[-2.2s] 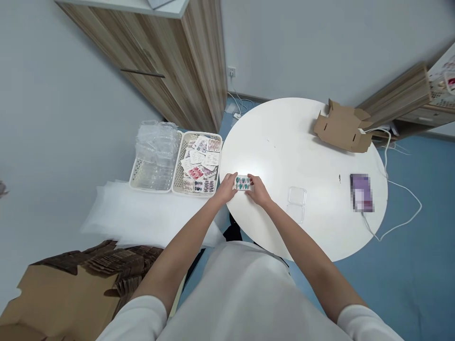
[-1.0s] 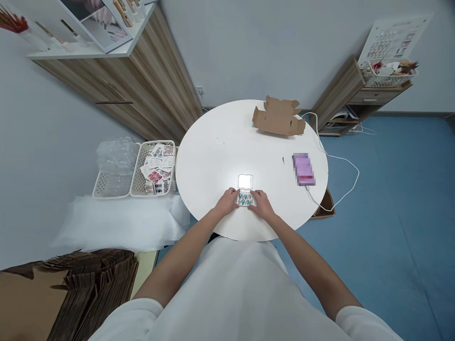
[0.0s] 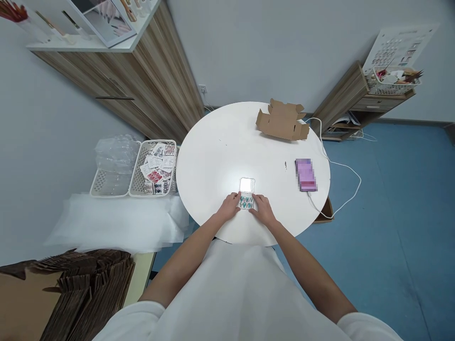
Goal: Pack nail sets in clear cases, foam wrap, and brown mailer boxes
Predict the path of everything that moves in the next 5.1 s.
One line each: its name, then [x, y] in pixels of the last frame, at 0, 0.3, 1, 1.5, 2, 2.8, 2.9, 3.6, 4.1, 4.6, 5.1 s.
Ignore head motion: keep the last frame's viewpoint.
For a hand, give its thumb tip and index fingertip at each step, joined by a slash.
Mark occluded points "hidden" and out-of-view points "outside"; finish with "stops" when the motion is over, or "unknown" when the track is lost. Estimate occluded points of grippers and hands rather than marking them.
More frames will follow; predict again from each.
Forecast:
card of teal press-on nails: [246, 202] [247, 202] [247, 208] [254, 216] [249, 213] [253, 211] [254, 209] [252, 207] [239, 202] [199, 195] hidden
clear hinged plastic case: [247, 193] [247, 193] [247, 200] [254, 207] [249, 209] [253, 210] [254, 208] [252, 207] [239, 202] [200, 195] [190, 178]
left hand: [239, 209]/[242, 193] [238, 210]/[237, 196] [240, 209]/[239, 205] [245, 214]/[245, 210] [240, 212]/[239, 207] [242, 211]/[243, 206] [244, 212]/[244, 206] [245, 212]/[243, 206] [234, 211]/[232, 202] [196, 201]/[194, 194] [187, 184]/[186, 180]
right hand: [251, 210]/[252, 194] [253, 210]/[256, 197] [257, 212]/[255, 202] [262, 200]/[259, 195] [260, 206]/[256, 201] [262, 215]/[263, 203] [263, 214]/[264, 202] [260, 210]/[261, 204] [247, 206]/[248, 201] [205, 200]/[209, 192] [193, 185]/[199, 178]

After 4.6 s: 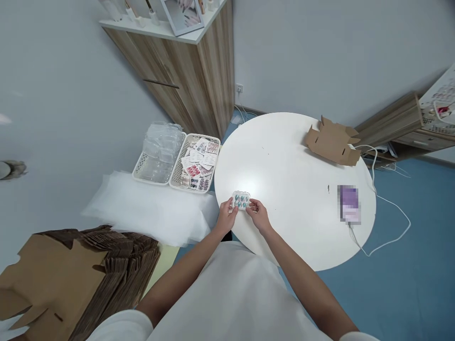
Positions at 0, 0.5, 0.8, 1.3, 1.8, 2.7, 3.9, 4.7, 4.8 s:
card of teal press-on nails: [241, 201] hidden hidden hidden [230, 178] stops
clear hinged plastic case: [241, 201] [231, 181] stops
white foam wrap sheet: hidden hidden hidden hidden hidden [171, 208] [202, 203] [279, 204] [280, 205]
left hand: [237, 207]/[233, 198] [228, 186]/[224, 180] [229, 185]/[224, 177] [229, 189]/[220, 180] [219, 217]/[216, 209] [180, 236]/[177, 226] [205, 222]/[192, 213] [270, 224]/[263, 204] [270, 223]/[263, 203]
right hand: [248, 208]/[250, 200] [234, 189]/[238, 182] [234, 186]/[238, 179] [236, 191]/[242, 182] [242, 215]/[243, 205] [190, 206]/[184, 197] [226, 201]/[227, 199] [309, 239]/[310, 232] [308, 238]/[310, 231]

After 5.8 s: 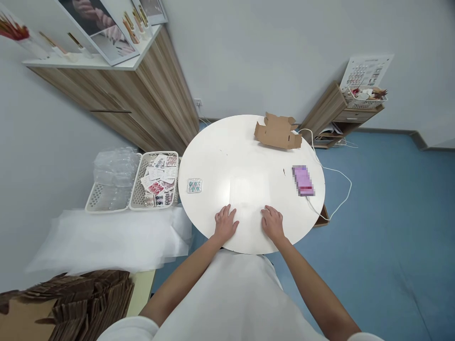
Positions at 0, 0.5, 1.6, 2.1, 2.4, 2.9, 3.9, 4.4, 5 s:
card of teal press-on nails: [195, 186] [195, 186] [244, 202] [254, 218] [253, 221] stops
clear hinged plastic case: [195, 186] [195, 186] [244, 201] [254, 217] [253, 221] stops
left hand: [236, 221]/[236, 211] [194, 198]/[187, 187] [235, 210]/[236, 201] [245, 224]/[246, 217] [243, 228]/[245, 221] [240, 237]/[242, 229] [240, 234]/[239, 235] [242, 228]/[240, 226] [245, 237]/[247, 230]
right hand: [266, 219]/[261, 213] [217, 201]/[214, 191] [257, 217]/[253, 204] [267, 229]/[259, 220] [266, 233]/[257, 223] [261, 237]/[259, 233] [260, 239]/[260, 236] [261, 231]/[261, 232] [254, 239]/[254, 232]

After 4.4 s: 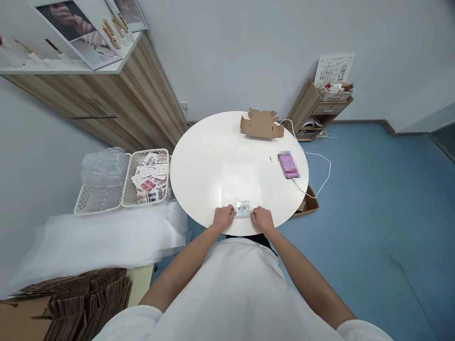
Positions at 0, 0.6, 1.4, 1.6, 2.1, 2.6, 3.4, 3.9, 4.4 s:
white foam wrap sheet: [241, 191] [241, 191] [241, 196] [241, 197] stops
left hand: [235, 212]/[234, 212] [239, 220]/[240, 215] [241, 213]/[240, 209] [238, 209]/[240, 203] [232, 204]/[234, 203] [237, 217]/[239, 204] [231, 202]/[229, 201] [230, 206]/[231, 197] [232, 210]/[239, 205]
right hand: [253, 213]/[254, 215] [248, 222]/[247, 215] [248, 210]/[249, 209] [248, 204]/[248, 205] [251, 201]/[250, 202] [246, 217]/[245, 208] [247, 201]/[248, 199] [255, 205]/[260, 195] [253, 204]/[255, 201]

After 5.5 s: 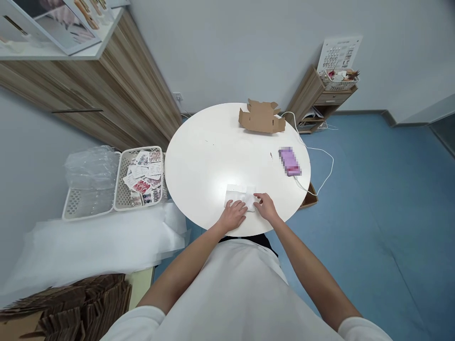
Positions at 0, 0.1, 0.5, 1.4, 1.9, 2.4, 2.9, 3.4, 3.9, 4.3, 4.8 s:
white foam wrap sheet: [241, 198] [239, 197] [236, 199] [241, 198] [242, 198] [242, 200] [243, 201] [245, 200] [244, 200] [242, 198] [197, 182]
left hand: [244, 218]/[249, 211] [243, 218]/[248, 211] [230, 206]/[214, 203] [249, 219]/[249, 208] [242, 210]/[244, 205] [241, 218]/[245, 205] [240, 204]/[240, 205] [239, 202]/[236, 197] [238, 204]/[234, 203] [235, 204]/[233, 202] [192, 192]/[190, 188]
right hand: [254, 205]/[252, 197] [251, 208]/[249, 199] [248, 210]/[244, 201] [248, 203]/[246, 200] [248, 209]/[245, 204] [249, 216]/[244, 207] [248, 201]/[248, 201] [255, 197]/[254, 190] [255, 206]/[254, 201] [250, 202]/[249, 197] [203, 188]/[205, 180]

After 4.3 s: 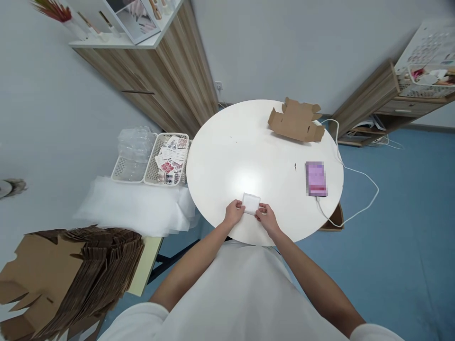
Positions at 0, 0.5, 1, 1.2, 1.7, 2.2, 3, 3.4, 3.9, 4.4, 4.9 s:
white foam wrap sheet: [251, 204] [212, 176] [204, 167] stops
flat brown mailer box blank: [41, 279] [41, 279] [41, 279] [41, 279] [41, 279] [41, 279] [37, 281] [42, 281] [42, 281] [23, 286] [10, 296]
left hand: [242, 207]/[241, 204] [205, 184]/[204, 180] [197, 177]/[197, 172] [198, 177]/[197, 172] [196, 183]/[192, 175] [194, 216]/[195, 208] [57, 310]/[52, 304] [50, 319]/[58, 311] [53, 317]/[62, 310] [45, 321]/[37, 312] [25, 334]/[37, 308]
right hand: [257, 211]/[258, 205] [215, 184]/[219, 176] [206, 176]/[211, 169] [205, 176]/[210, 168] [212, 186]/[218, 178] [215, 204]/[217, 201] [66, 261]/[69, 245] [64, 245]/[72, 239] [69, 265]/[69, 256] [26, 256]/[41, 253] [9, 288]/[28, 263]

